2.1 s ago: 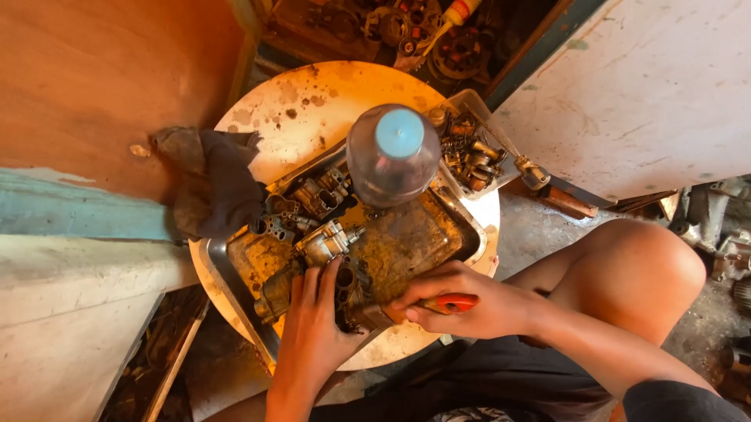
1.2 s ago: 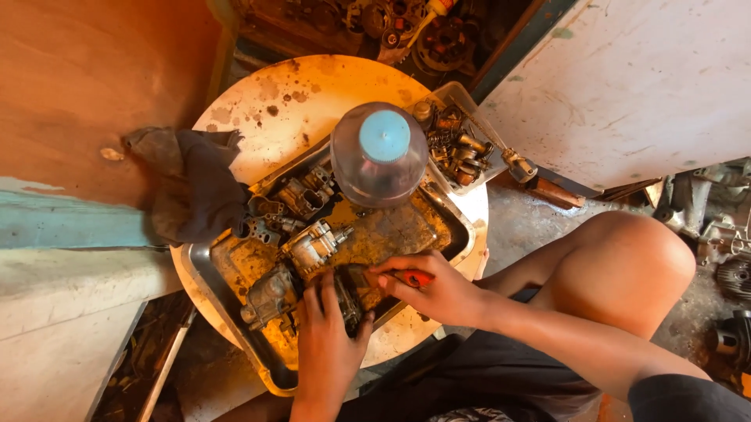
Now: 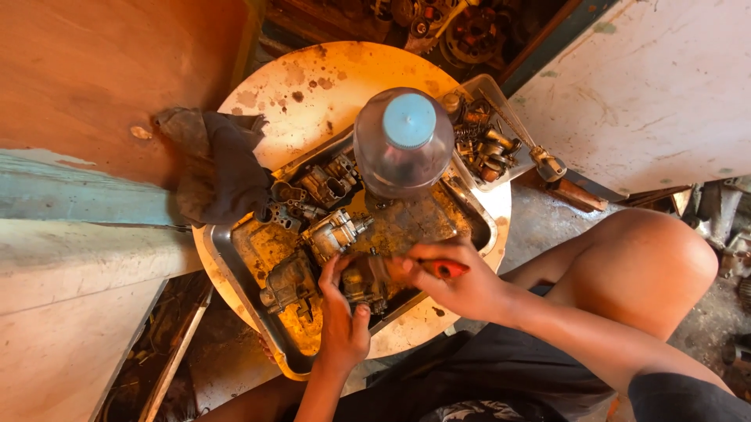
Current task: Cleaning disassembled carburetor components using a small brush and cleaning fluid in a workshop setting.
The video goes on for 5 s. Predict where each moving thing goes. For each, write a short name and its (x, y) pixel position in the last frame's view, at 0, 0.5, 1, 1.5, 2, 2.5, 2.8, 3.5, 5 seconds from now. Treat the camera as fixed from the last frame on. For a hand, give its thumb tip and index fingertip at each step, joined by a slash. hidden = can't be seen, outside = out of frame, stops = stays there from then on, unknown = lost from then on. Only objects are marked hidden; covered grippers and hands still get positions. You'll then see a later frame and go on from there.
small paintbrush with red-tipped wooden handle: (417, 270) (419, 268) (422, 297) (424, 277) (418, 277) (429, 258) (431, 266) (428, 257) (444, 298)
dark greasy carburetor body: (363, 287) (368, 286) (368, 284) (369, 282) (363, 284) (363, 284) (367, 283) (369, 285) (377, 279)
left hand: (363, 306)/(337, 255) (345, 283)/(354, 254) (341, 281)/(357, 255) (377, 297)/(366, 251) (366, 305)/(350, 254) (366, 303)/(351, 258) (369, 304)/(355, 260) (364, 312)/(352, 265) (363, 308)/(377, 259)
right hand: (402, 264)/(395, 272) (405, 263)/(400, 279) (406, 307)/(399, 307) (409, 272)/(419, 295) (405, 271)/(400, 288) (420, 258)/(410, 271) (419, 260)/(426, 282) (426, 261)/(412, 259) (432, 297)/(432, 307)

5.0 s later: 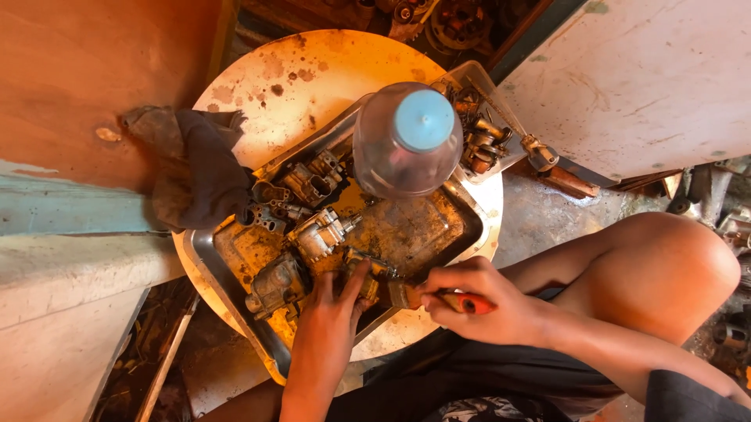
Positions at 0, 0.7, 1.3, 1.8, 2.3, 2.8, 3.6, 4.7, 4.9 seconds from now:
small paintbrush with red-tipped wooden handle: (434, 300) (432, 313) (421, 327) (432, 291) (417, 338) (421, 308) (433, 305) (431, 300) (432, 283)
left hand: (352, 310)/(366, 259) (351, 311)/(363, 259) (356, 305)/(374, 261) (369, 304)/(372, 269) (366, 306)/(374, 272) (367, 306)/(356, 252) (369, 303)/(355, 253) (371, 305)/(365, 257) (369, 304)/(363, 258)
right hand: (421, 300)/(422, 310) (416, 327)/(430, 326) (404, 340)/(425, 339) (422, 299)/(431, 304) (399, 351)/(416, 342) (404, 323)/(390, 282) (412, 309)/(406, 303) (412, 311)/(422, 310) (411, 291)/(408, 289)

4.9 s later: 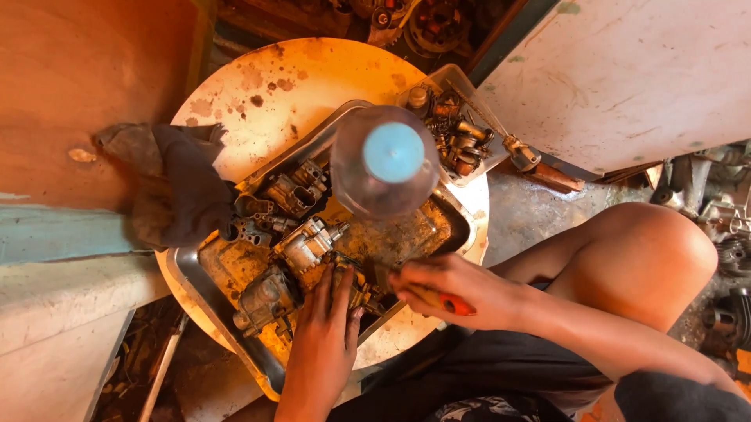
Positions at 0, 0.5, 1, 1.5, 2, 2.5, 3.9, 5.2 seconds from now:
small paintbrush with red-tipped wooden handle: (420, 291) (428, 295) (427, 294) (428, 290) (418, 325) (434, 279) (426, 284) (415, 334)
dark greasy carburetor body: (358, 287) (355, 284) (357, 282) (357, 282) (360, 280) (360, 272) (359, 290) (359, 277)
left hand: (360, 313)/(351, 267) (360, 313)/(354, 265) (361, 304)/(353, 260) (357, 308)/(354, 258) (345, 311)/(350, 256) (364, 282)/(344, 251) (338, 273)/(337, 286) (337, 323)/(353, 270)
right hand: (399, 300)/(396, 298) (409, 313)/(417, 314) (407, 307)/(413, 305) (402, 293)/(402, 294) (395, 330)/(425, 334) (408, 285)/(409, 290) (406, 296)/(414, 302) (399, 349)/(403, 345)

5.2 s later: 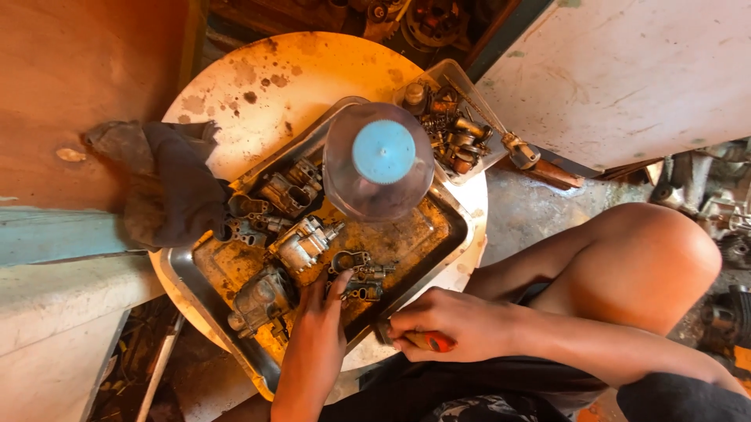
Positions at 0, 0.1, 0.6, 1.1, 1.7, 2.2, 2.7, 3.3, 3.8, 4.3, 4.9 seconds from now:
small paintbrush with red-tipped wooden handle: (411, 336) (418, 298) (417, 302) (422, 280) (423, 277) (408, 316) (420, 262) (412, 266) (399, 293) (389, 272) (377, 272)
left hand: (333, 323)/(349, 270) (334, 312)/(346, 270) (339, 308)/(348, 266) (340, 305)/(348, 266) (335, 305)/(347, 268) (340, 307)/(348, 266) (345, 314)/(334, 249) (339, 305)/(330, 273) (339, 303)/(330, 274) (335, 306)/(326, 271) (336, 305)/(331, 278)
right hand: (394, 352)/(399, 348) (410, 306)/(398, 303) (407, 308)/(409, 322) (405, 283)/(407, 290) (400, 285)/(402, 291) (388, 332)/(403, 333) (400, 271)/(401, 280) (392, 275)/(392, 278) (382, 311)/(388, 319) (372, 286)/(374, 293) (362, 291)/(368, 293)

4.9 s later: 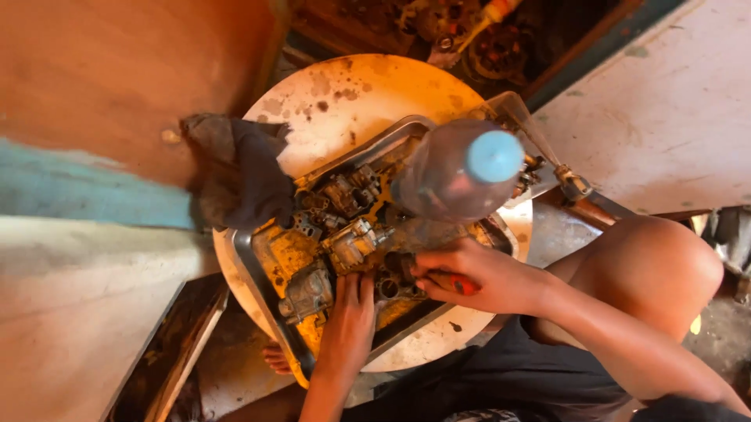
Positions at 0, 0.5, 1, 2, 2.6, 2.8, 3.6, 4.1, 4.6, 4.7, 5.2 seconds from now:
small paintbrush with red-tipped wooden handle: (432, 275) (462, 274) (453, 279) (438, 283) (457, 298) (441, 296) (446, 292) (454, 300) (450, 299) (452, 311) (454, 309)
dark greasy carburetor body: (392, 279) (399, 292) (380, 283) (375, 282) (378, 291) (376, 289) (380, 286) (381, 292) stops
left hand: (371, 307)/(371, 280) (407, 329)/(388, 308) (386, 307)/(368, 293) (377, 307)/(366, 289) (373, 305)/(368, 286) (376, 305)/(368, 291) (383, 308)/(374, 282) (387, 315)/(380, 282) (386, 311)/(378, 276) (384, 313)/(376, 277) (400, 322)/(381, 284)
right hand: (416, 290)/(420, 293) (441, 282)/(446, 285) (437, 287)/(433, 274) (419, 287)/(423, 289) (432, 305)/(445, 306) (422, 310)/(433, 312) (424, 300)/(426, 299) (436, 314)/(444, 320) (430, 313)/(420, 307) (429, 324)/(423, 323) (432, 323)/(423, 314)

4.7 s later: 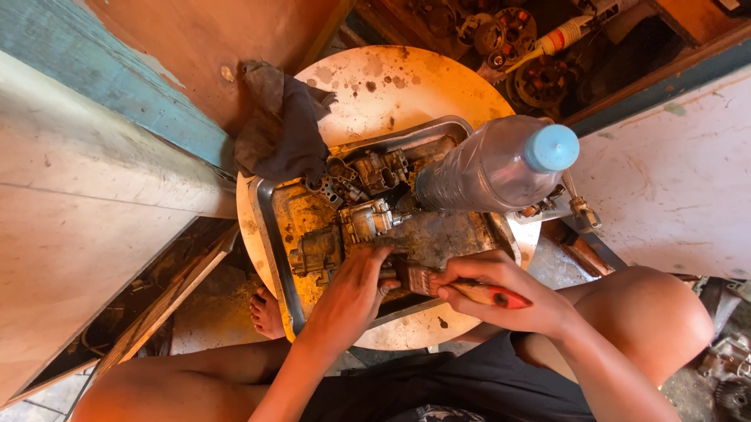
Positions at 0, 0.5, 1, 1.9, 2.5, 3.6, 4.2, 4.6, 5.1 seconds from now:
small paintbrush with red-tipped wooden handle: (462, 288) (467, 285) (476, 291) (480, 295) (472, 298) (475, 288) (485, 292) (474, 290) (490, 292)
dark greasy carburetor body: (391, 266) (393, 265) (395, 270) (384, 268) (394, 269) (400, 268) (395, 271) (394, 269) (402, 284)
left hand: (387, 288)/(389, 251) (402, 298)/(393, 258) (394, 293)/(389, 253) (379, 285)/(373, 247) (396, 282)/(387, 241) (397, 294)/(391, 242) (400, 295)/(389, 245) (403, 295)/(392, 244) (401, 312)/(399, 254)
right hand: (440, 295)/(432, 294) (444, 293)/(436, 284) (455, 296)/(444, 288) (461, 302)/(451, 289) (449, 303)/(439, 296) (454, 292)/(451, 288) (465, 298)/(457, 284) (452, 293)/(444, 283) (470, 295)/(461, 291)

